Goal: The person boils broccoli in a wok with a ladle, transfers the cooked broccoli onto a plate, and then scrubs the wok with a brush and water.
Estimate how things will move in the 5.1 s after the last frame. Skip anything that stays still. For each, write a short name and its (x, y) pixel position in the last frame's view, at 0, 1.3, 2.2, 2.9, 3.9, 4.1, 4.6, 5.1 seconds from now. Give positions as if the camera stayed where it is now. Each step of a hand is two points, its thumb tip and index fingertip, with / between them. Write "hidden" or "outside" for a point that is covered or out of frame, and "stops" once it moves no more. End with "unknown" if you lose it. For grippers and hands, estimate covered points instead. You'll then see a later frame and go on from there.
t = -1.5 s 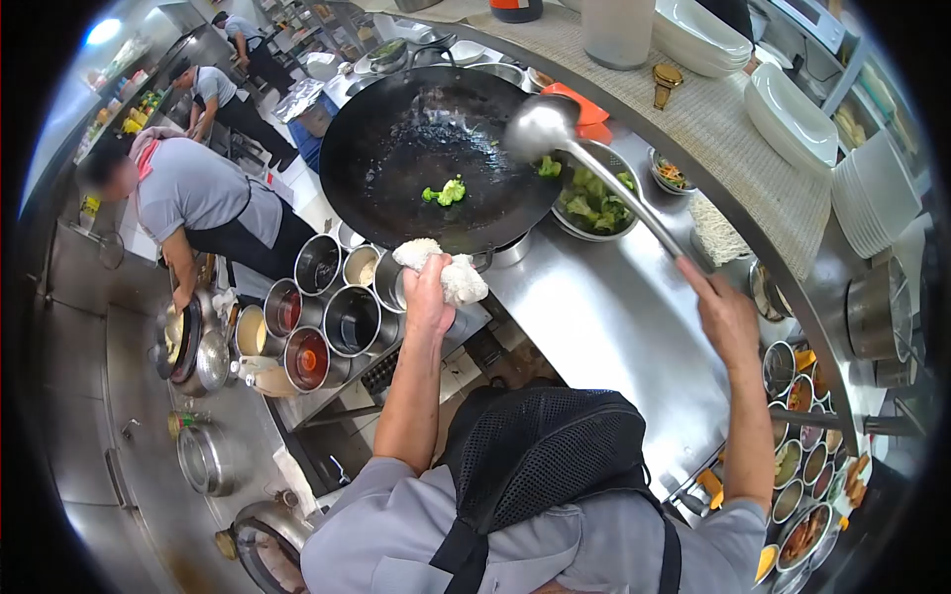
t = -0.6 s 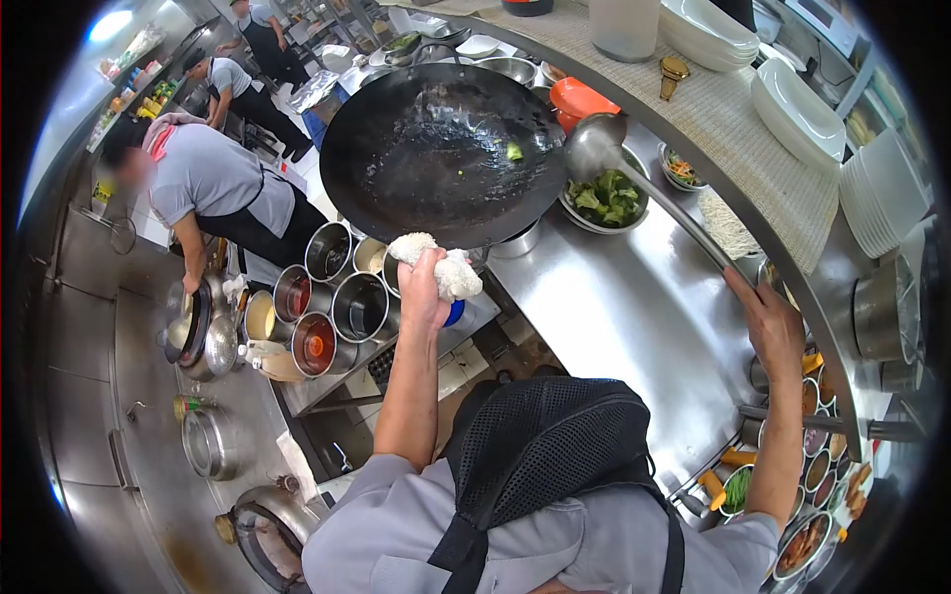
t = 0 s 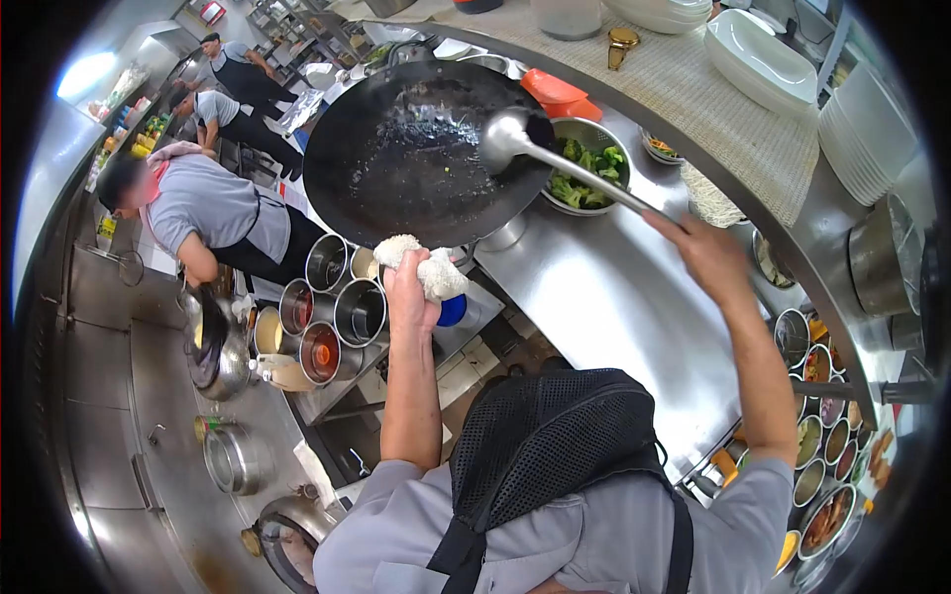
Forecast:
black wok: (428, 153) (385, 344) (342, 502) stops
steel ladle with wooden handle: (572, 168) (413, 235) (262, 406) (258, 479) (244, 370) (236, 362) (234, 370) (230, 354)
white cloth: (423, 264) (465, 395) (392, 470) (481, 493) (477, 486) stops
left hand: (416, 250)/(415, 246) (449, 391)/(449, 387) (381, 479)/(387, 479) (478, 483)/(481, 499) (387, 535)/(372, 564) (307, 505)/(300, 518) (279, 460)/(281, 466) (345, 509)/(337, 527)
right hand: (690, 242)/(650, 216) (529, 233)/(504, 219) (302, 374)/(285, 376) (268, 463)/(261, 466) (255, 363)/(258, 362) (245, 344)/(248, 341) (245, 331)/(245, 340) (259, 335)/(247, 334)

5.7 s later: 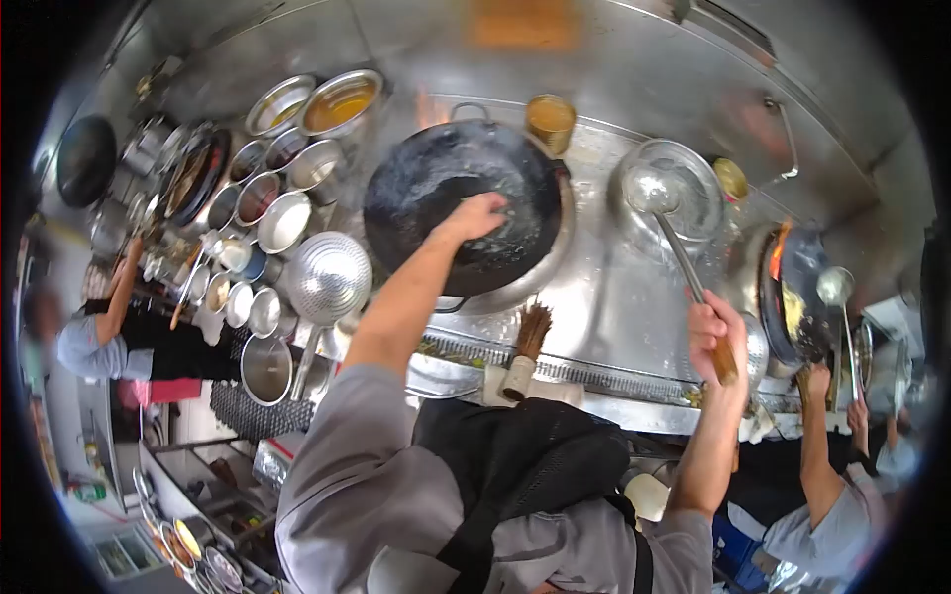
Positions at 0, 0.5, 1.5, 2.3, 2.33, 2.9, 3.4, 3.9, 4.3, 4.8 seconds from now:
steel ladle with wooden handle: (678, 249) (634, 225) (613, 241) (347, 238) (348, 238) (359, 257) (356, 255) (374, 259) stops
bamboo wok brush: (528, 350) (528, 350) (528, 350) (530, 337) (533, 338) (438, 225) (453, 247) (453, 178) (441, 221) (452, 236)
left hand: (501, 219)/(502, 202) (487, 253)/(488, 253) (432, 320)/(430, 292) (250, 257)/(249, 256) (246, 256)/(245, 255) (264, 281)/(262, 279) (256, 271)/(252, 261) (271, 279)/(270, 276) (272, 278)/(270, 273) (268, 286)/(264, 281)
right hand: (712, 292)/(697, 293) (643, 313)/(651, 290) (611, 280)/(594, 276) (509, 367)/(535, 342) (514, 370)/(541, 345) (442, 254)/(458, 231) (468, 261)/(464, 234) (463, 216)/(469, 188) (446, 245)/(455, 227) (471, 258)/(472, 236)

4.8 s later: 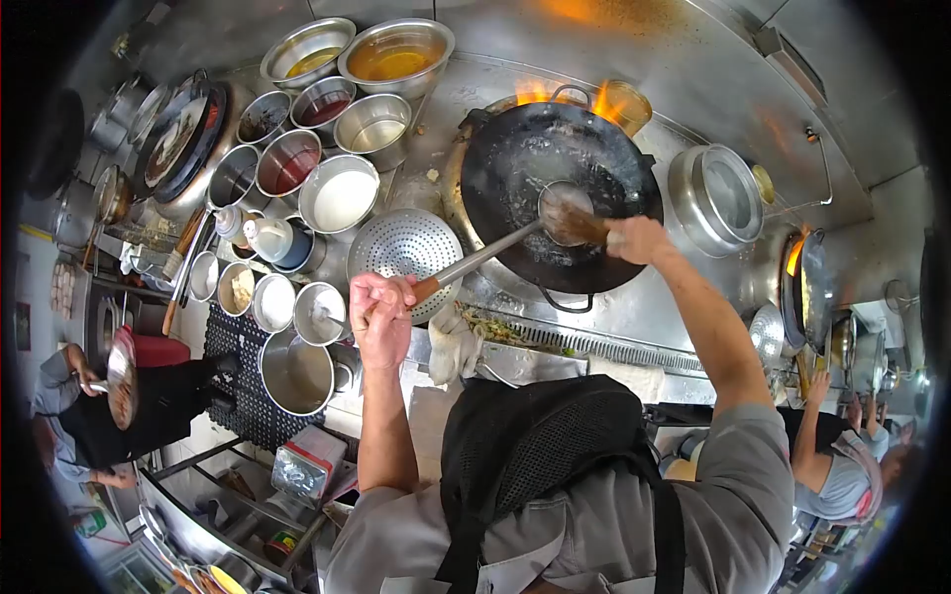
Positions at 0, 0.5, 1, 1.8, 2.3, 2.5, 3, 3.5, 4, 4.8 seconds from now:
steel ladle with wooden handle: (498, 247) (499, 245) (523, 254) (540, 275) (640, 297) (652, 338) stops
bamboo wok brush: (576, 226) (569, 227) (634, 178) (633, 174) (758, 250) (781, 295) (638, 254) (569, 259) (563, 239) (602, 221)
left hand: (395, 294)/(385, 285) (435, 318)/(437, 291) (464, 327)/(470, 316) (480, 352)/(477, 340) (566, 423)/(573, 396) (609, 430)/(613, 410) (554, 416)/(551, 395) (448, 359)/(423, 333) (448, 361)/(430, 332) (453, 371)/(445, 338)
right hand: (608, 254)/(600, 229) (593, 246)/(592, 231) (634, 225)/(646, 194) (653, 212)/(656, 183) (757, 286)/(767, 257) (770, 324)/(785, 305) (666, 301)/(662, 273) (593, 258)/(591, 243) (585, 260)/(588, 239) (620, 228)/(620, 227)

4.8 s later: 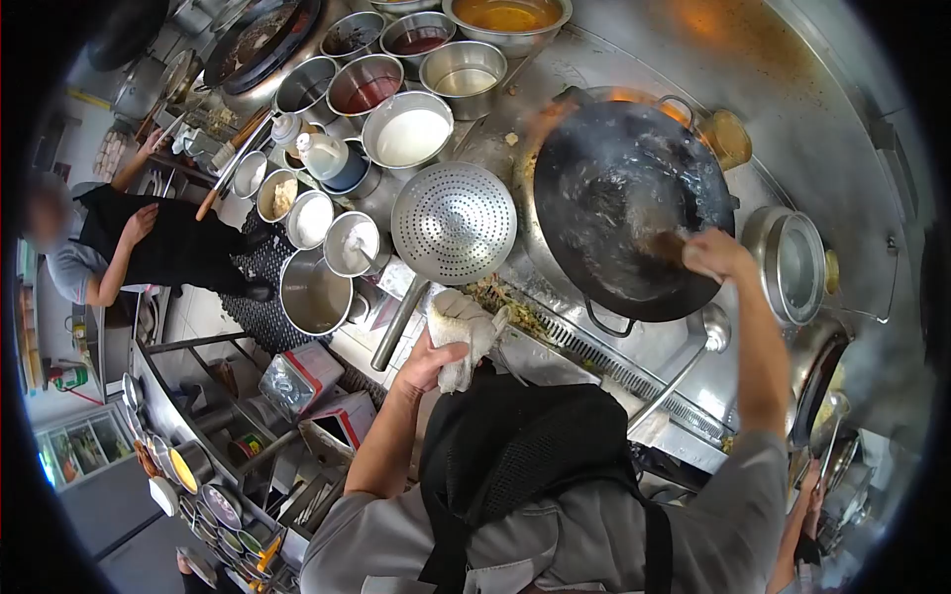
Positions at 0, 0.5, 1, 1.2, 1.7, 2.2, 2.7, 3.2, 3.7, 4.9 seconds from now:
black wok: (633, 211) (633, 211) (633, 211) (633, 211) (633, 211) (633, 211) (633, 211) (633, 211) (633, 211) (644, 241)
white cloth: (461, 333) (446, 317) (454, 327) (449, 335) (443, 322) (444, 283) (453, 285) (453, 300) (449, 296) (594, 351)
bamboo wok brush: (669, 248) (666, 183) (676, 298) (603, 245) (625, 146) (677, 212) (658, 170) (676, 256) (684, 195) (696, 449)
left hand: (463, 349)/(469, 312) (450, 321)/(442, 291) (459, 334)/(450, 301) (456, 344)/(445, 309) (451, 328)/(440, 296) (454, 290)/(444, 260) (463, 295)/(452, 262) (463, 306)/(454, 270) (461, 304)/(456, 269) (610, 345)/(609, 336)
right hand: (684, 263)/(684, 261) (667, 221)/(675, 205) (701, 314)/(696, 291) (637, 258)/(630, 247) (612, 157)/(606, 165) (675, 240)/(680, 229) (655, 207)/(664, 197) (683, 271)/(683, 263) (674, 231)/(684, 218) (672, 485)/(695, 477)

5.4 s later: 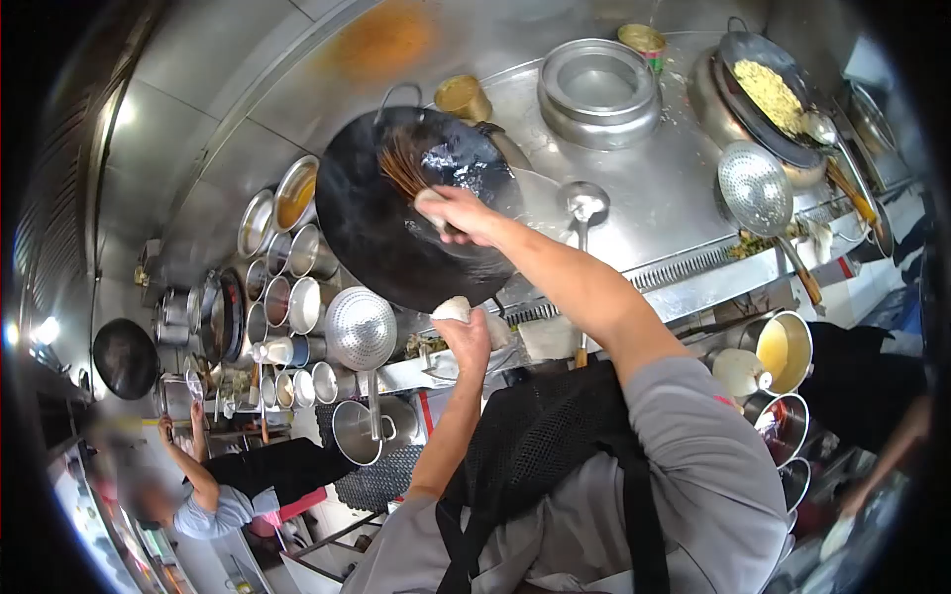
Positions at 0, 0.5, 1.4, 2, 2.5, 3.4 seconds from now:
black wok: (421, 208) (470, 162) (414, 216) stops
steel ladle with wooden handle: (582, 245) (582, 245) (582, 245) (582, 245) (582, 245) (578, 268)
white cloth: (467, 318) (444, 294) (430, 312) (427, 310) (416, 306) (400, 364)
bamboo wok brush: (413, 181) (445, 221) (601, 264) (491, 136) (395, 264) (543, 303)
left hand: (473, 311)/(447, 301) (454, 298)/(420, 275) (434, 304)/(435, 299) (429, 308)/(416, 299) (400, 289)/(413, 295) (404, 367)/(388, 375)
right hand: (426, 205)/(426, 203) (466, 244)/(464, 214) (592, 316)/(609, 278) (519, 158)/(498, 129) (390, 257)/(398, 245) (566, 279)/(578, 247)

